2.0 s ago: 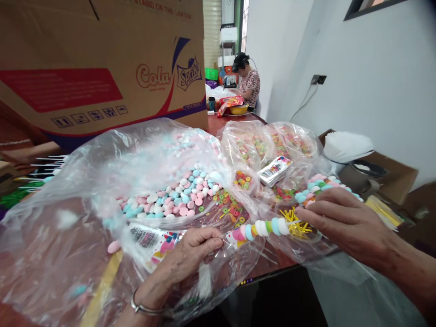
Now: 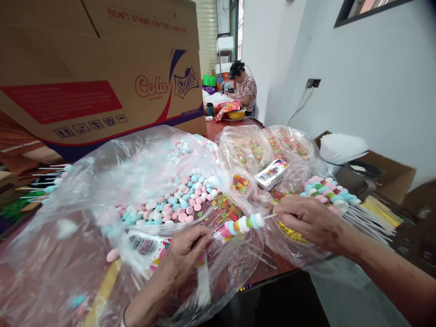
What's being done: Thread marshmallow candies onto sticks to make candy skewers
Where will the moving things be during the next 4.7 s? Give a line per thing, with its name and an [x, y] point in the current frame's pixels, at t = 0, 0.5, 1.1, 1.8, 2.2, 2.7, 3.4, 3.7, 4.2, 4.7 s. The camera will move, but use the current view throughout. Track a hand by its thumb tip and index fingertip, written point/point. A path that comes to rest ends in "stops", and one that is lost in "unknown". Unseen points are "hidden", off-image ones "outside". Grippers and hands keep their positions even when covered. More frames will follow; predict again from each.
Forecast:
marshmallow candy skewer: [243, 225] [236, 227] [233, 225] [236, 220] [238, 231] [240, 228] [236, 235] [236, 241] [235, 236] [236, 242]
printed clear candy wrapper: [208, 244] [199, 244] [200, 249] [201, 252] [203, 256] [205, 257] [208, 262] [206, 264] [204, 262] [212, 268]
left hand: [209, 237]/[211, 243] [202, 235]/[201, 245] [207, 248]/[202, 259] [206, 249]/[206, 258] [209, 250]/[205, 266] [209, 252]/[205, 268] [214, 258]/[208, 273] [213, 260]/[205, 272] [213, 259]/[207, 269] [220, 268]/[217, 274]
right hand: [282, 215]/[289, 228] [278, 213]/[289, 227] [272, 211]/[269, 217] [275, 211]/[267, 211] [278, 216]/[267, 217] [276, 209]/[268, 211] [266, 214]/[267, 219] [267, 217]/[270, 230] [271, 214]/[272, 223] [265, 215]/[265, 226]

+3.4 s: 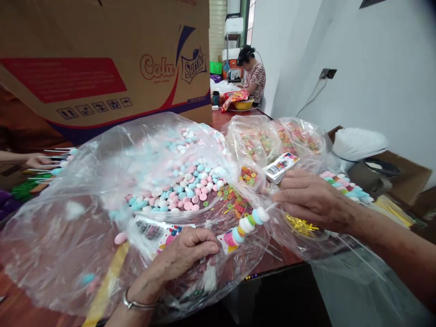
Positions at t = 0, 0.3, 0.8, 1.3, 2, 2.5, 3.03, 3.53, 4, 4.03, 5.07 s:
marshmallow candy skewer: [246, 225] [245, 231] [244, 226] [245, 231] [250, 239] [248, 247] [251, 247] [248, 262] [242, 281] [242, 282] [241, 264]
printed clear candy wrapper: [215, 250] [212, 251] [211, 249] [219, 256] [233, 260] [238, 268] [242, 262] [244, 270] [241, 283] [241, 283] [241, 267]
left hand: [222, 246]/[214, 260] [220, 248]/[211, 259] [220, 247]/[213, 256] [227, 256]/[224, 262] [262, 261]/[255, 240] [269, 264]/[261, 232] [256, 297]/[248, 276] [273, 283]/[266, 258] [277, 292]/[273, 261] [277, 289]/[273, 258] [247, 223]/[245, 235]
right hand: [279, 205]/[278, 211] [279, 209]/[281, 221] [283, 206]/[283, 215] [276, 206]/[276, 218] [275, 211]/[277, 221] [265, 227]/[272, 240] [274, 213]/[277, 225] [264, 230]/[274, 239] [259, 247]/[268, 252] [258, 247]/[267, 252] [242, 232]/[246, 237]

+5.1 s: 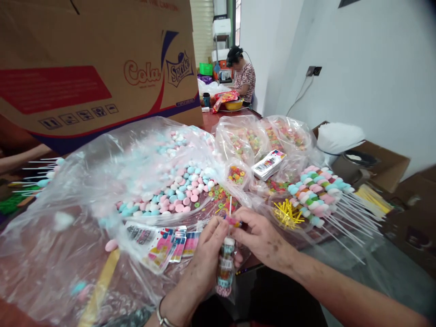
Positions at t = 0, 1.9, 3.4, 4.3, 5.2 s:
marshmallow candy skewer: [226, 261] [232, 251] [232, 259] [226, 216] hidden
printed clear candy wrapper: [226, 263] [232, 251] [232, 262] [226, 216] hidden
gold twist tie: hidden hidden [237, 227] [233, 200] hidden
left hand: [232, 221]/[232, 233] [239, 234]/[236, 247] [242, 228]/[238, 235] [231, 226]/[237, 229] unknown

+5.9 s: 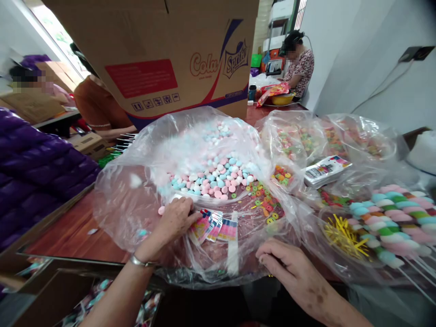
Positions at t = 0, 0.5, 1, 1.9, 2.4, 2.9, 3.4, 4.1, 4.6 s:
stack of printed candy wrappers: [204, 223] [204, 222] [200, 221] [192, 219] [210, 224] [216, 224] [205, 215] stops
printed clear candy wrapper: hidden hidden hidden hidden hidden hidden [260, 226] [264, 229] [273, 227]
left hand: [199, 210]/[193, 213] [195, 212]/[191, 215] [182, 219]/[184, 221] [176, 211]/[179, 208] [204, 216]/[201, 214] [212, 211]/[210, 219] [253, 225]/[251, 226] [265, 225]/[254, 235] [266, 229]/[262, 239]
right hand: [260, 254]/[261, 267] [259, 254]/[259, 267] [257, 243]/[252, 250] [204, 229]/[203, 226] [236, 228]/[231, 224] [247, 224]/[243, 217] [266, 218]/[261, 219] [281, 221]/[281, 227] [305, 221]/[304, 225]

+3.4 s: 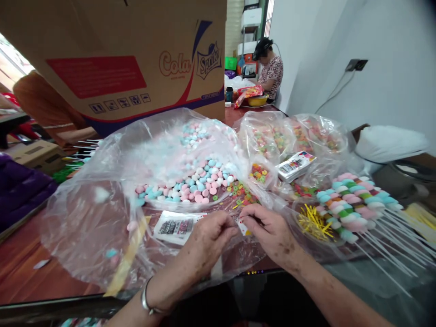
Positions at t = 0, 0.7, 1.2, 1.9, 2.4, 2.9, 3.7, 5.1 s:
printed clear candy wrapper: [240, 228] [243, 230] [252, 227] [246, 229] [236, 232] [239, 243] [236, 246] [251, 296]
marshmallow candy skewer: hidden hidden hidden [352, 193] [289, 223] [290, 233] [278, 229] [276, 262]
left hand: [234, 228]/[232, 229] [244, 227]/[235, 238] [246, 230]/[243, 241] [243, 231]/[239, 245] [234, 233]/[232, 243] [237, 242]/[228, 249] [246, 252]/[236, 250] [287, 307]/[274, 289]
right hand: [245, 219]/[241, 221] [259, 220]/[259, 226] [279, 218]/[279, 221] [396, 233]/[383, 222] [354, 238]/[335, 226] [352, 237]/[330, 227] [331, 230]/[317, 230] [303, 232]/[305, 245]

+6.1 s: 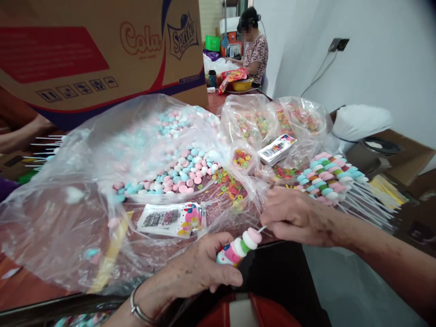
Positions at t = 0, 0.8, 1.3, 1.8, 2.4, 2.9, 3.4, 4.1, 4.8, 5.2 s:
printed clear candy wrapper: [224, 261] [219, 238] [208, 272] [212, 261] [217, 249] [223, 241] [220, 250] [225, 245] [228, 243] [226, 249]
marshmallow candy skewer: [237, 250] [225, 231] [227, 239] [227, 232] [226, 236] [229, 233] [228, 235] [232, 235] stops
left hand: [253, 286]/[240, 263] [239, 247]/[239, 218] [253, 263]/[247, 234] unknown
right hand: [269, 221]/[278, 236] [256, 210]/[258, 224] [244, 219]/[249, 227] [254, 202]/[251, 211] [246, 214]/[252, 221] [253, 209]/[257, 218] [249, 207]/[252, 215] [249, 211]/[254, 218] [252, 212]/[259, 221] [251, 207]/[255, 215]

